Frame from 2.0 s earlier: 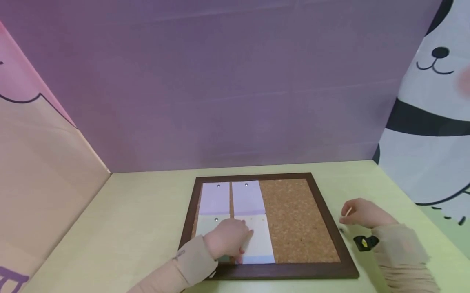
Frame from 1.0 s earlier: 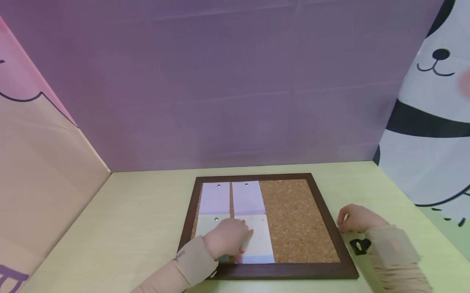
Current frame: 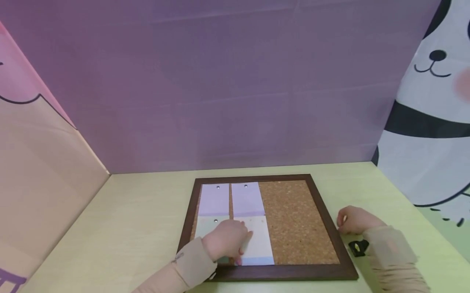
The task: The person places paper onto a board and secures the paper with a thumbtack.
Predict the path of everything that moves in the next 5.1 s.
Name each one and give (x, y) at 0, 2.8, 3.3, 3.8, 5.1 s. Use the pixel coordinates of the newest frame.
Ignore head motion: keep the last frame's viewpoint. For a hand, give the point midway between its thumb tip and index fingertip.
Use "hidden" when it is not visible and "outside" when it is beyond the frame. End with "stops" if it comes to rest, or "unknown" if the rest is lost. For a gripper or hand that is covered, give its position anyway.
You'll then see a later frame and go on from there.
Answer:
small silver thumbtack: hidden hidden hidden (344, 219) (334, 217)

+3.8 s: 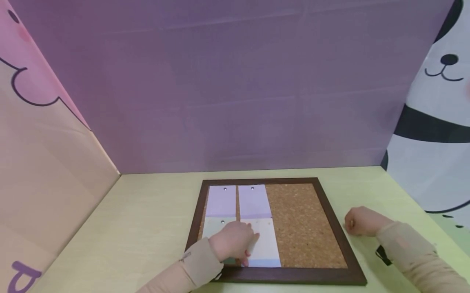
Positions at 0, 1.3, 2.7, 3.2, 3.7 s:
small silver thumbtack: (352, 223) (342, 221) (321, 213) (317, 211) (307, 207)
right hand: (351, 231) (343, 226) (322, 216) (317, 214) (305, 209)

